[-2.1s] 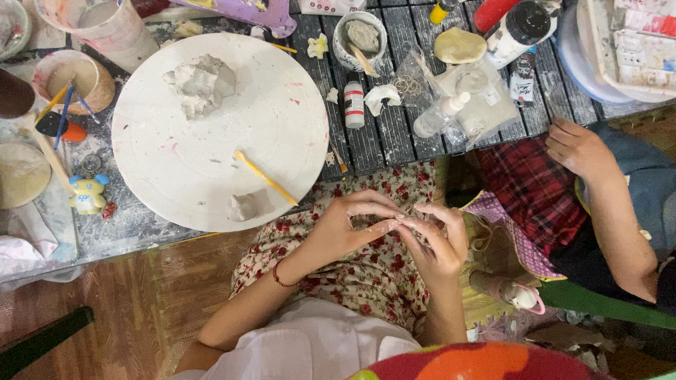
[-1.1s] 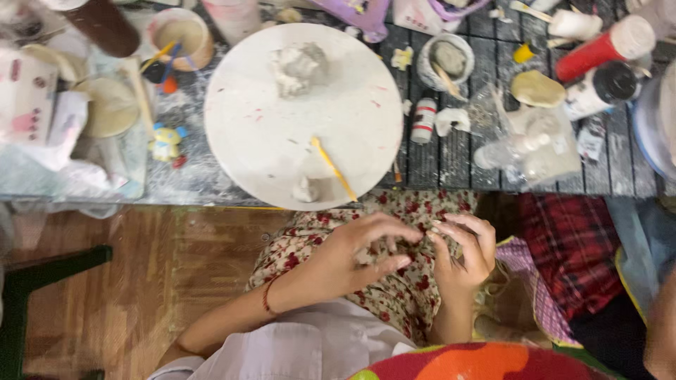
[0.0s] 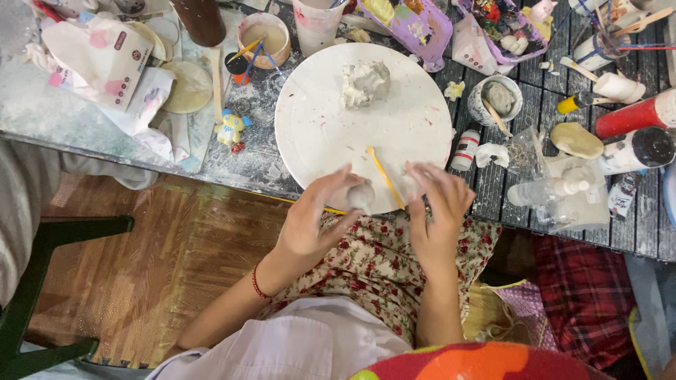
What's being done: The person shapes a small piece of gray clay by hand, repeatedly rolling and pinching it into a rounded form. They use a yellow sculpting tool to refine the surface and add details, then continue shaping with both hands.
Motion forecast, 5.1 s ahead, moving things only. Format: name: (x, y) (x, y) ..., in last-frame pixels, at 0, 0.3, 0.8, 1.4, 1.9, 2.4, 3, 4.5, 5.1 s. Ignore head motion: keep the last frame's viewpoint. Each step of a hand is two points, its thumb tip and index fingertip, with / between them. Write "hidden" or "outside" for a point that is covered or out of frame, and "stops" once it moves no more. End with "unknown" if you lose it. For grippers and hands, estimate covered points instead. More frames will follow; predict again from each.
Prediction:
small rounded gray clay figure: (359, 196) (389, 228) (405, 226) (405, 244) (392, 239) (388, 252) (378, 240) (409, 164) (410, 168)
small clear spray bottle: (545, 191) (545, 191) (545, 191) (545, 191) (545, 191) (545, 191) (545, 191) (487, 254) (461, 273)
tiny bit of gray clay: (420, 195) (405, 175) (405, 175) (405, 175) (405, 175) (405, 175) (405, 175) hidden hidden
left hand: (360, 214)/(347, 166) (385, 245)/(363, 223) (378, 231)/(373, 182) (387, 273)/(409, 212) (380, 261)/(388, 210) (372, 272)/(393, 229) (368, 260)/(382, 227) (404, 175)/(412, 158) (404, 173)/(410, 162)
right hand: (407, 192)/(411, 169) (357, 250)/(407, 201) (397, 235)/(415, 206) (418, 257)/(394, 228) (389, 255)/(398, 223) (380, 270)/(407, 232) (393, 271)/(412, 222) (476, 243)/(544, 238) (430, 261)/(462, 255)

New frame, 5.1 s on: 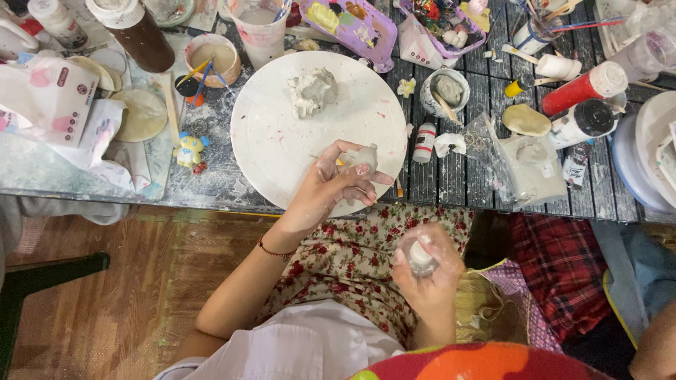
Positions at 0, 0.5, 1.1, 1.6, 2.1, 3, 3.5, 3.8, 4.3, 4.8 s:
small rounded gray clay figure: (362, 160) (363, 159) (344, 152) (321, 167) (301, 177) stops
yellow sculpting tool: (354, 179) (354, 179) (354, 179) (354, 179) (354, 179) (354, 179) (375, 170) (417, 208) (417, 229) (411, 229)
small clear spray bottle: (421, 254) (476, 205) (470, 168) stops
tiny bit of gray clay: hidden hidden hidden hidden (386, 192) (343, 207) (334, 198) (351, 208) (358, 220) (361, 230)
left hand: (360, 167)/(365, 155) (357, 167)/(367, 153) (342, 166)/(348, 142) (330, 189)/(322, 151) (306, 193)/(297, 166) (343, 219)/(344, 201) (333, 209)/(342, 190) (346, 223)/(356, 199) (357, 232)/(367, 208) (360, 238)/(372, 217)
right hand: (398, 248)/(423, 237) (468, 192)/(516, 187) (390, 188)/(400, 182) (359, 184)/(362, 173) (393, 194)/(384, 197) (351, 202)/(364, 184) (395, 191)/(396, 187) (441, 221)/(443, 212) (449, 237)/(448, 231) (443, 230)/(447, 226)

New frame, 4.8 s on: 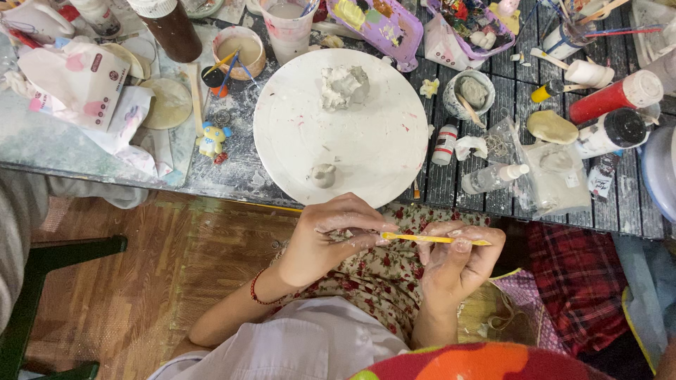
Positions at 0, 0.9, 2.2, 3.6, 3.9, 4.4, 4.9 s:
yellow sculpting tool: (435, 239) (443, 245) (447, 244) (448, 250) (451, 252) (452, 244) (375, 174)
tiny bit of gray clay: (382, 236) (388, 237) (390, 239) (389, 241) (389, 241) (388, 239) (365, 208)
left hand: (377, 243)/(391, 223) (380, 242)/(392, 225) (385, 245)/(395, 227) (383, 244)/(390, 229) (382, 245)/(391, 231) (381, 244)/(390, 232) (362, 216)/(366, 198)
right hand: (463, 241)/(467, 237) (469, 245)/(477, 241) (475, 240)/(475, 241) (477, 251)/(484, 247) (478, 255)/(485, 250) (479, 238)/(478, 241) (393, 203)/(415, 175)

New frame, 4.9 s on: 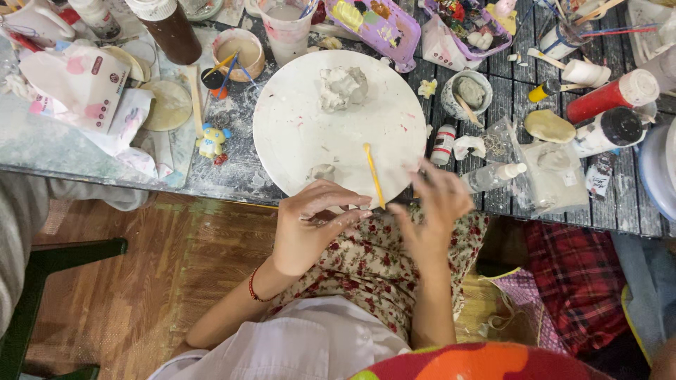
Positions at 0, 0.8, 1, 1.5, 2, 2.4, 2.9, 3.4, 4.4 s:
small rounded gray clay figure: (321, 174) (321, 174) (321, 174) (321, 174) (321, 174) (321, 174) (321, 174) (321, 174) (357, 207)
small clear spray bottle: (491, 176) (448, 258) (448, 270) (460, 272) (481, 175) (474, 175) stops
tiny bit of gray clay: (364, 207) (382, 199) (383, 199) (381, 200) (380, 211) (392, 245) (394, 256) (410, 228) (382, 227)
left hand: (361, 214)/(365, 196) (376, 207)/(382, 189) (377, 207)/(383, 190) (376, 209)/(381, 190) (376, 220)/(382, 203) (389, 256)/(397, 238) (390, 266)/(399, 248) (323, 204)/(300, 152) (352, 222)/(342, 160)
right hand: (392, 202)/(414, 173) (422, 260)/(461, 245) (422, 267)/(461, 259) (434, 281)/(475, 264) (470, 165)/(522, 158) (426, 229)/(430, 226) (400, 257)/(393, 257) (410, 234)/(410, 223) (382, 232)/(392, 224)

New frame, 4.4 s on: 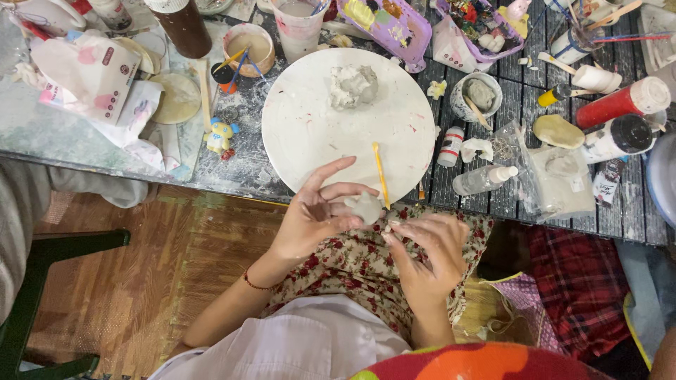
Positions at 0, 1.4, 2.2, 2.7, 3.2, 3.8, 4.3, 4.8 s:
small rounded gray clay figure: (364, 208) (380, 219) (386, 224) (388, 221) (374, 201) (354, 179) stops
left hand: (358, 222)/(350, 159) (373, 236)/(364, 173) (376, 237)/(369, 177) (375, 232)/(370, 178) (362, 217)/(354, 164) (358, 196)/(347, 160) (322, 193)/(328, 155) (327, 164)/(331, 144)
right hand: (388, 233)/(399, 226) (381, 237)/(404, 231) (385, 241)/(405, 241) (387, 238)/(405, 240) (395, 238)/(433, 222) (387, 213)/(393, 206) (394, 211)/(401, 201) (399, 208)/(404, 200)

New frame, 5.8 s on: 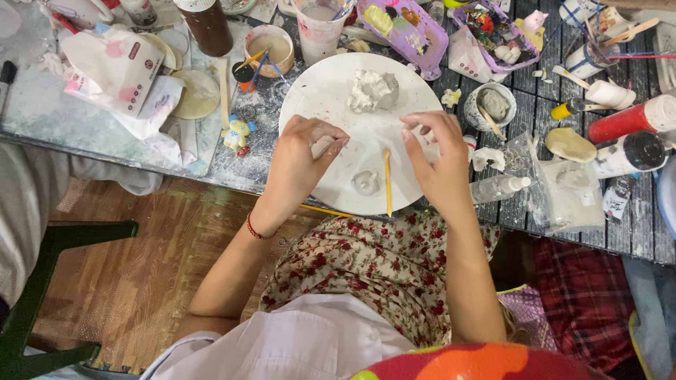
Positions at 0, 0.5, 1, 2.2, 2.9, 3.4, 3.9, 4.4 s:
left hand: (343, 144)/(343, 138) (338, 153)/(337, 144) (342, 140)/(338, 137) (514, 79)/(519, 77) (468, 88)/(467, 65) (464, 95)/(470, 81) (468, 89)/(476, 75) (482, 88)/(478, 82)
right hand: (404, 136)/(405, 121) (403, 152)/(404, 139) (402, 162)/(403, 150) (516, 88)/(507, 86) (473, 108)/(482, 105) (409, 159)/(415, 154) (496, 105)/(504, 87) (498, 103)/(502, 91)

